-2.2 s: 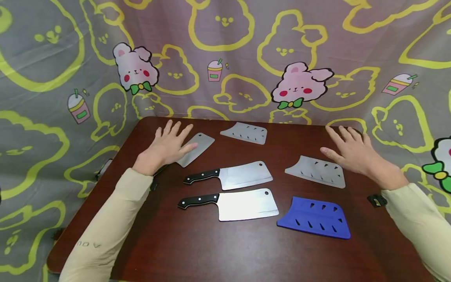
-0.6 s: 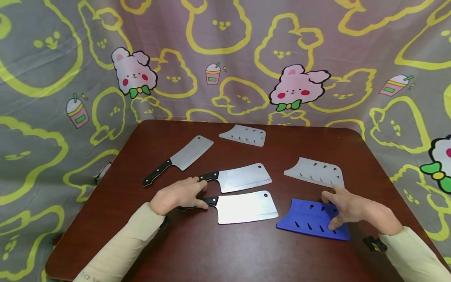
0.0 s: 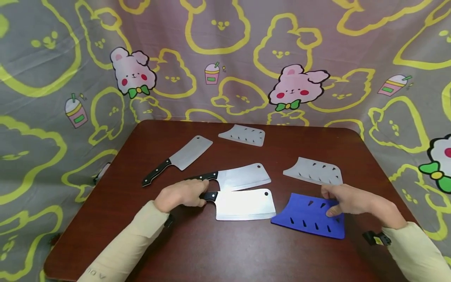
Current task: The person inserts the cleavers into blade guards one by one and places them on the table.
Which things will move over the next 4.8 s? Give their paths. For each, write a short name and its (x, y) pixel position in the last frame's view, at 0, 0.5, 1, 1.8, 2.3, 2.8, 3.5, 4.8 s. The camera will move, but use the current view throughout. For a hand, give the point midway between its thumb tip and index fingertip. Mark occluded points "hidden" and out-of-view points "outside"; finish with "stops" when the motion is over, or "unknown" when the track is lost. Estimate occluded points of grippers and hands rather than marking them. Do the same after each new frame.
steel cleaver with black handle: (228, 204) (226, 188) (230, 168) (224, 150) (219, 146) (222, 146) (225, 157) (231, 165)
blue plastic blade guard: (311, 215) (314, 203) (321, 184) (311, 155) (309, 152) (306, 150) (311, 153) (299, 158)
left hand: (204, 200) (204, 183) (212, 168) (202, 154) (198, 150) (202, 151) (203, 161) (212, 165)
right hand: (326, 209) (331, 197) (328, 169) (330, 138) (331, 134) (330, 133) (335, 130) (319, 134)

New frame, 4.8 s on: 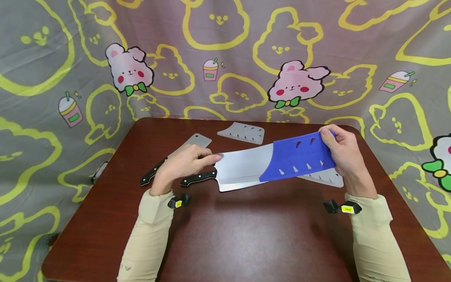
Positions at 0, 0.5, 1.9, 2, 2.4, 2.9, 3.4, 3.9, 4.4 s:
steel cleaver with black handle: (230, 164) (229, 164) (246, 183) (246, 190) (248, 202) (245, 207) stops
blue plastic blade guard: (300, 157) (299, 157) (276, 186) (276, 193) (275, 207) (274, 212) stops
left hand: (211, 164) (211, 166) (235, 188) (235, 194) (234, 204) (214, 185) (198, 164) (200, 166) (203, 177)
right hand: (320, 132) (319, 134) (291, 169) (292, 176) (292, 193) (300, 181) (314, 166) (318, 169) (319, 172)

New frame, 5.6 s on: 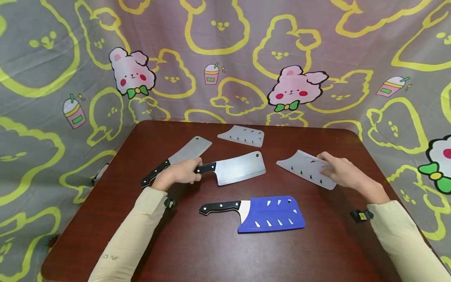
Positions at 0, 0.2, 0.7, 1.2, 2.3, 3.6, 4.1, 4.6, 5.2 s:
steel cleaver with black handle: (226, 171) (226, 169) (227, 160) (229, 147) (231, 144) (238, 166) (239, 168) (247, 165) (246, 170)
translucent white blade guard: (309, 168) (310, 164) (315, 154) (316, 148) (311, 147) (313, 153) (302, 159) (276, 165) (273, 171)
left hand: (200, 175) (200, 174) (206, 162) (206, 152) (209, 150) (212, 167) (218, 168) (232, 169) (231, 172)
right hand: (320, 167) (320, 160) (331, 141) (337, 129) (335, 127) (331, 128) (314, 134) (291, 141) (285, 154)

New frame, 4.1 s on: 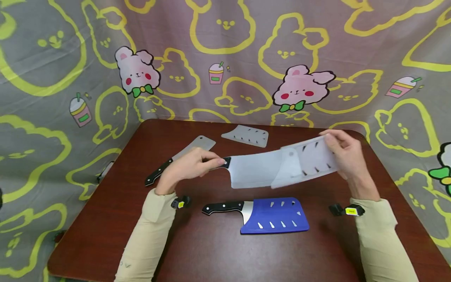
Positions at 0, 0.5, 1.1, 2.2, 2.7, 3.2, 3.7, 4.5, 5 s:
steel cleaver with black handle: (242, 169) (250, 166) (250, 171) (246, 181) stops
translucent white blade guard: (307, 161) (280, 166) (277, 172) (269, 184) stops
steel cleaver with black handle: (191, 147) (191, 147) (191, 147) (191, 147) (191, 147) (191, 147) (185, 159) (184, 159) (188, 156)
left hand: (221, 168) (235, 169) (234, 173) (201, 163) (178, 158) (168, 162) (165, 165) (165, 167) (167, 165)
right hand: (320, 135) (296, 142) (290, 155) (279, 156) (270, 149) (265, 143) (260, 139) (261, 145) (261, 147)

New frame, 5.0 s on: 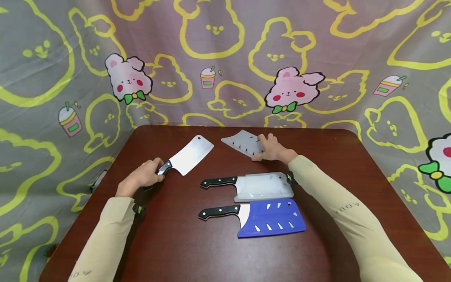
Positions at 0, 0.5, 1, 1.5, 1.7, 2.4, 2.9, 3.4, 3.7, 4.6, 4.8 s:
steel cleaver with black handle: (181, 161) (185, 156) (195, 153) (201, 149) (203, 150) (209, 150) (208, 150) (211, 156) (213, 168) (222, 174) (226, 173)
translucent white blade guard: (245, 143) (248, 144) (260, 140) (271, 141) (274, 141) (281, 141) (282, 142) (285, 146) (287, 148) (276, 158) (275, 160)
left hand: (162, 171) (168, 165) (178, 162) (190, 158) (192, 158) (196, 159) (197, 159) (200, 162) (201, 171) (208, 176) (213, 175)
right hand: (256, 149) (259, 145) (272, 135) (291, 127) (296, 125) (305, 124) (306, 125) (308, 125) (307, 125) (294, 134) (290, 136)

